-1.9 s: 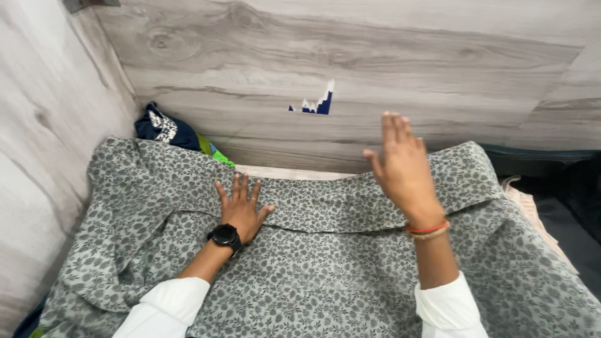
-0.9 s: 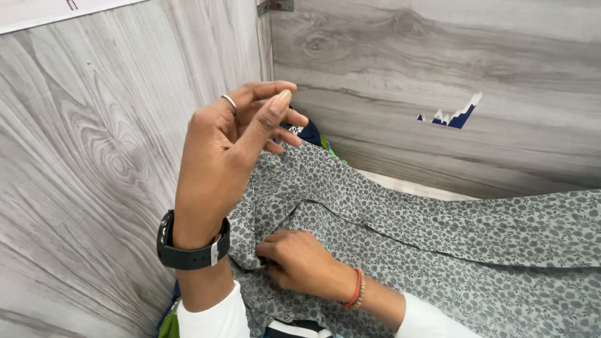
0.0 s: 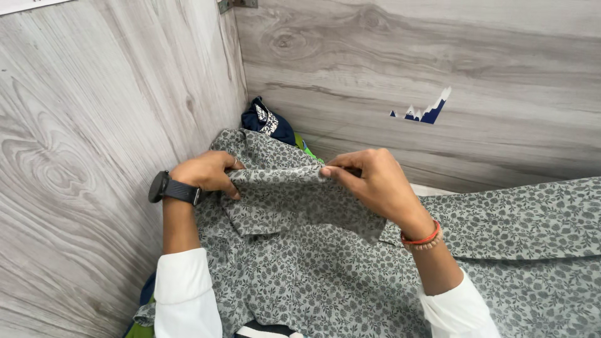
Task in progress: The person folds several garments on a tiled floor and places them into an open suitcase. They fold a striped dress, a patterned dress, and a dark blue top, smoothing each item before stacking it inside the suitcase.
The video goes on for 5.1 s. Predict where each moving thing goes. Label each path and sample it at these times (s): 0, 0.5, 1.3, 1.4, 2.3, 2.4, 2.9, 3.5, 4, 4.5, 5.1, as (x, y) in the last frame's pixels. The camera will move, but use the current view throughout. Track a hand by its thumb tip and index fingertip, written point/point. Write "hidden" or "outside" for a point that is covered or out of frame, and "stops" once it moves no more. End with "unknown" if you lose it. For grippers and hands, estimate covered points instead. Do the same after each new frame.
grey floral patterned dress: (376, 263) (377, 264) (376, 263) (377, 263) (398, 252) (403, 254) (425, 261) (396, 282) (392, 285) (381, 291) (402, 263)
left hand: (237, 199)/(243, 169) (258, 163)/(247, 161) (245, 134)/(247, 128) (247, 138)/(249, 132) (300, 170)/(284, 142) (301, 170)/(284, 142) (304, 174)/(288, 142) (232, 310)/(227, 254) outside/(180, 297) (152, 260)/(156, 250) (198, 154)/(205, 152)
right hand: (323, 171)/(327, 169) (350, 141)/(351, 156) (357, 169)/(359, 170) (359, 171)/(363, 170) (299, 208)/(308, 181) (306, 214)/(316, 186) (347, 231)/(354, 203) outside/(266, 298) outside (298, 202)/(288, 191) (297, 254)/(311, 257)

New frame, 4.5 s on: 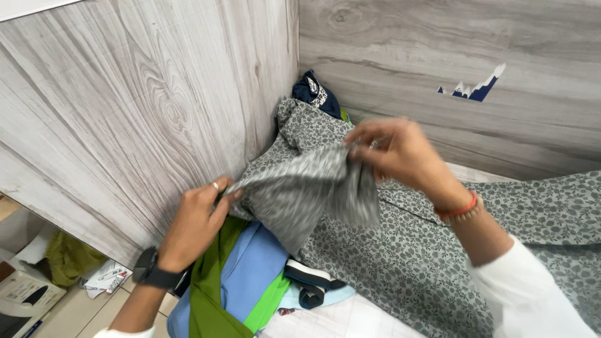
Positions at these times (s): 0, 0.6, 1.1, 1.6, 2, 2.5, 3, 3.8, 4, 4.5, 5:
grey floral patterned dress: (423, 239) (440, 230) (446, 220) (441, 219) (459, 218) (445, 205) (437, 215) (470, 203) (475, 215) (458, 202) (456, 204)
left hand: (229, 194)/(231, 187) (263, 115)/(268, 115) (281, 115)/(273, 114) (294, 135)/(290, 101) (378, 195)/(387, 180) (366, 181)/(369, 179) (354, 176)/(356, 174) (483, 253)/(476, 232) (480, 228)/(469, 222) (483, 242)/(485, 242) (472, 229)/(478, 228)
right hand: (356, 157)/(347, 146) (341, 212)/(353, 217) (348, 206)/(363, 213) (366, 216)/(369, 216) (389, 203)/(389, 200) (432, 233)/(431, 233) (526, 260)/(524, 262) (505, 277)/(522, 263) (542, 293)/(539, 273) (553, 294)/(549, 273) outside

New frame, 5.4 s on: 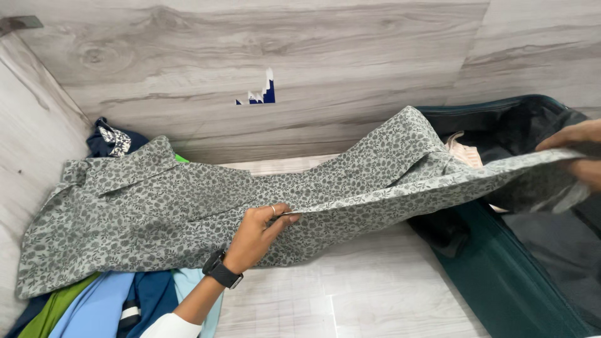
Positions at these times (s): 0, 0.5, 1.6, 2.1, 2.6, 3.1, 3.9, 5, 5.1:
grey floral patterned dress: (277, 202) (293, 213) (258, 216) (227, 221) (221, 227) (256, 222) (253, 220) (260, 217) (263, 217)
left hand: (291, 216)/(295, 217) (292, 207)/(287, 216) (198, 228)/(181, 193) (173, 218)/(167, 204) (104, 203)/(93, 192) (59, 212)/(62, 209) (80, 202)/(107, 209) (56, 207)/(81, 188) (54, 209)/(69, 192)
right hand: (558, 164)/(543, 148) (544, 127)/(538, 127) (253, 240)/(248, 225) (146, 153)/(144, 150) (115, 58)/(104, 38) (203, 156)/(206, 146) (155, 190)/(169, 187) (188, 180)/(186, 174) (203, 172)/(201, 165)

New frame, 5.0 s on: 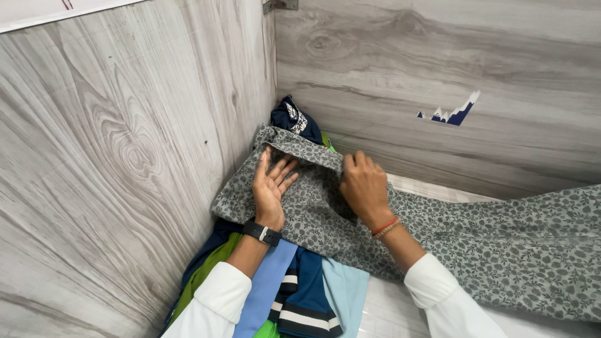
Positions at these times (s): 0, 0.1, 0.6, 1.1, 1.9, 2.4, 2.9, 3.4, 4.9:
grey floral patterned dress: (418, 235) (424, 236) (405, 246) (412, 248) (419, 250) (421, 249) (413, 238) (432, 241) (433, 231)
left hand: (263, 157)/(270, 147) (261, 158)/(261, 147) (259, 160)/(268, 153) (262, 160)/(267, 156) (278, 176)/(257, 160) (340, 206)/(340, 171) (342, 224)/(333, 193) (451, 301)/(451, 235) outside
right hand: (352, 171)/(353, 165) (368, 169)/(369, 162) (376, 180)/(374, 174) (391, 206)/(379, 191) (398, 238)/(392, 215) (377, 221)/(376, 215) (437, 198)/(442, 190) outside outside

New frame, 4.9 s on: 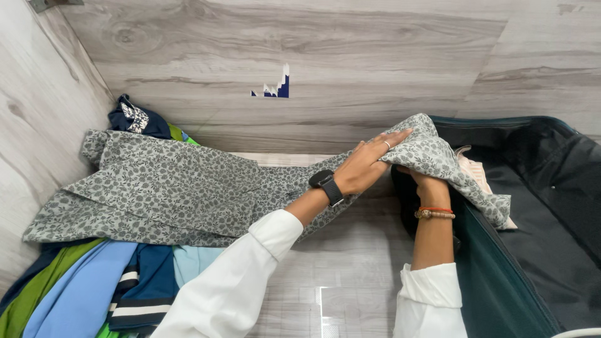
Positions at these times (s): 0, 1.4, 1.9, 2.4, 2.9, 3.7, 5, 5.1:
grey floral patterned dress: (277, 192) (214, 195) (208, 195) (203, 195) (225, 191) (262, 194) (240, 198) (244, 197)
left hand: (381, 166)/(408, 131) (218, 178)/(182, 152) (160, 198)/(162, 189) (161, 165)/(160, 156) (269, 223)/(248, 194) (233, 178)/(242, 181) (265, 212)/(257, 186) (263, 206)/(256, 179)
right hand: (399, 148)/(404, 138) (231, 213)/(238, 186) (230, 214)/(239, 188) (273, 177)/(288, 157) (337, 166)/(345, 170) (335, 142)/(332, 132) (286, 190)/(296, 183) (293, 185)/(301, 176)

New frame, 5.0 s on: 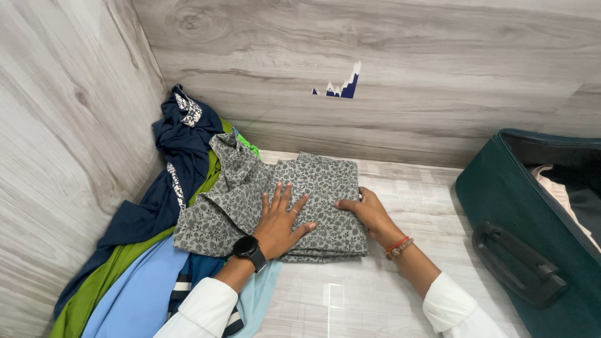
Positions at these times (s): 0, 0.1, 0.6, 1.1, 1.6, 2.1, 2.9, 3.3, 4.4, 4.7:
grey floral patterned dress: (286, 205) (292, 205) (369, 211) (313, 220) (315, 216) (325, 215) (374, 179) (324, 231) (368, 260) (430, 319)
left hand: (315, 224)/(306, 193) (314, 218)/(307, 187) (306, 219)/(296, 193) (282, 187)/(298, 194) (293, 204)/(280, 191) (332, 244)/(325, 204) (294, 193)/(305, 193) (274, 185)/(297, 186) (257, 183)/(278, 180) (351, 263)/(356, 236)
right hand: (337, 202)/(346, 194) (346, 197)/(351, 187) (428, 178)/(429, 168) (315, 210)/(315, 182) (314, 216)/(321, 188) (353, 190)/(370, 193) (362, 196)/(369, 153) (327, 219)/(336, 185) (402, 294)/(388, 202) outside/(441, 207)

